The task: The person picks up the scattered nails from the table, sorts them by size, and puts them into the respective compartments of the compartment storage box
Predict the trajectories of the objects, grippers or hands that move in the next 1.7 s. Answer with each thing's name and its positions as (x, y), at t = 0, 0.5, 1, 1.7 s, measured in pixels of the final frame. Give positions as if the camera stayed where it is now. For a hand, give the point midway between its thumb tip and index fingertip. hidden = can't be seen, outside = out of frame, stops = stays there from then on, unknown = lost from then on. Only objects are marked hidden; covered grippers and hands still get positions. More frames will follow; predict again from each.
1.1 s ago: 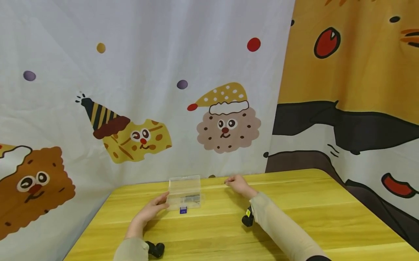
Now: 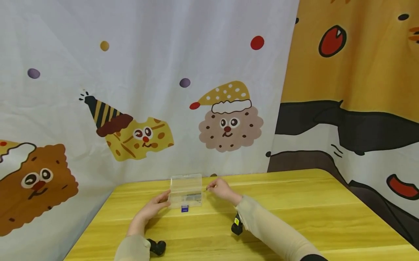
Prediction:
small metal nail: (206, 190) (199, 194) hidden hidden
right hand: (208, 190) (201, 196) (199, 198) (200, 200)

